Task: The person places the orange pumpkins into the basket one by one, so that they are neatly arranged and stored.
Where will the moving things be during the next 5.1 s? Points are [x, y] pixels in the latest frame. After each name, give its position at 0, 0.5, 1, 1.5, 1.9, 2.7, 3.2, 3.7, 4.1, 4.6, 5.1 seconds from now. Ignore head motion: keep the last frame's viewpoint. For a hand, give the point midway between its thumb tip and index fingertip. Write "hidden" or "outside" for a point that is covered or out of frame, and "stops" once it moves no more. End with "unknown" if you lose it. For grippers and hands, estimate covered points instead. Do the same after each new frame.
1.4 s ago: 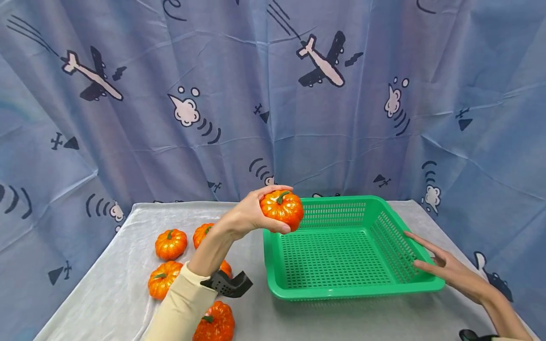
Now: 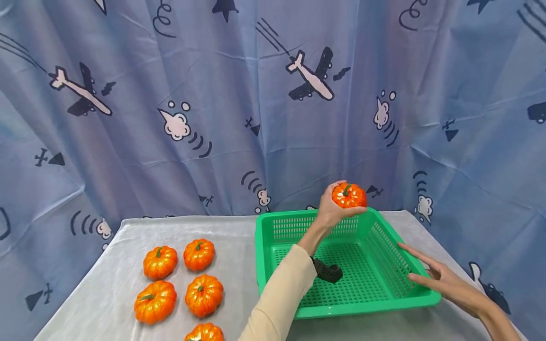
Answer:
small orange pumpkin: [349, 197] [354, 218] [363, 231] [363, 235] [361, 239] [363, 242] [353, 243] stops
left hand: [363, 195] [368, 218] [377, 229] [376, 232] [371, 236] [369, 232] [379, 209] [332, 218] [283, 237] [217, 268] [196, 302]

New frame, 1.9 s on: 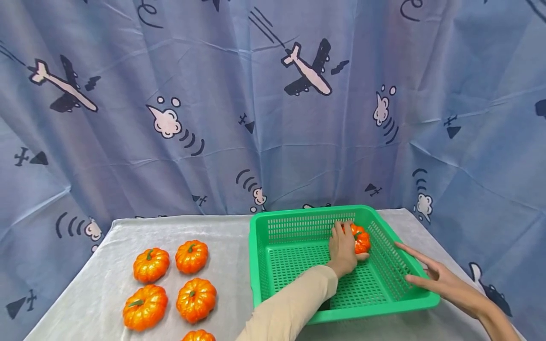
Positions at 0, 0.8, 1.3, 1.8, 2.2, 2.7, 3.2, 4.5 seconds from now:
small orange pumpkin: [199, 336] [199, 336] [199, 336] [199, 336] [199, 336] [199, 336] [199, 336] outside
left hand: [369, 237] [368, 233] [378, 210] [328, 222] [277, 241] [208, 274] [185, 310] [207, 336]

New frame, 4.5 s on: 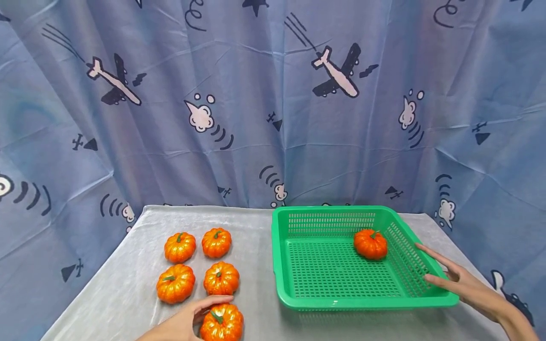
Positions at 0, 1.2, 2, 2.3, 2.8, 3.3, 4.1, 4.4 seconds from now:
small orange pumpkin: [222, 324] [232, 286] [256, 252] [273, 249] [301, 244] [326, 241] [368, 227] [394, 207]
left hand: [234, 316] [249, 279] [274, 243] [291, 240] [318, 237] [343, 234] [386, 220] [411, 201]

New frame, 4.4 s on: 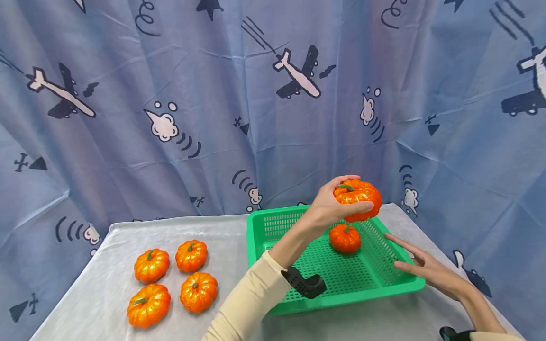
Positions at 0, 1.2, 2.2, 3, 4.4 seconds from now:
small orange pumpkin: [357, 200] [365, 254] [363, 269] stops
left hand: [373, 192] [382, 251] [380, 268] [380, 264] [289, 237]

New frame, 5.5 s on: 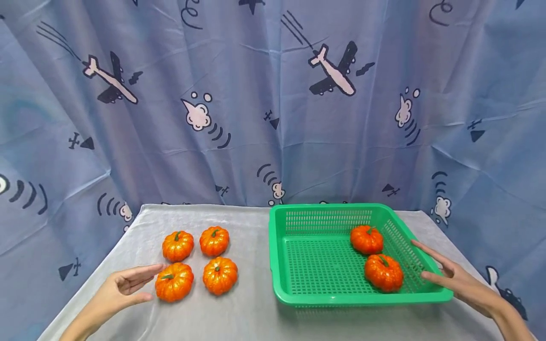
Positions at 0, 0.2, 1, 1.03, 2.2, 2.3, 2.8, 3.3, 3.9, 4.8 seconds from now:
small orange pumpkin: [174, 282] [174, 282] [174, 282] [174, 282] [180, 278] [180, 278] [163, 269] [171, 281] [188, 277] [234, 263]
left hand: [168, 277] [155, 281] [168, 279] [169, 279] [195, 272] [195, 270] [182, 260] [191, 270] [207, 268] [254, 258]

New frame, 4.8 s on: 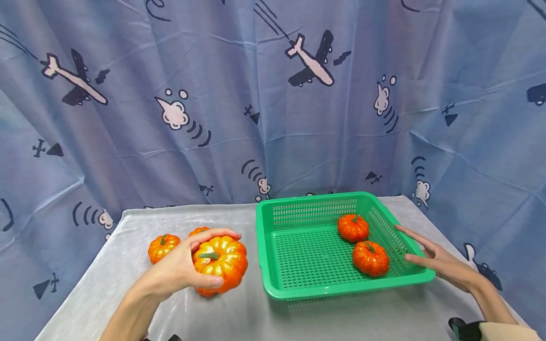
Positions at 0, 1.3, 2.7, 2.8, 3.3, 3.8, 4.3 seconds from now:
small orange pumpkin: [219, 263] [294, 215] [325, 211] [326, 219] [329, 230] [327, 231] [324, 236]
left hand: [241, 257] [314, 211] [343, 207] [343, 212] [345, 226] [340, 226] [334, 220]

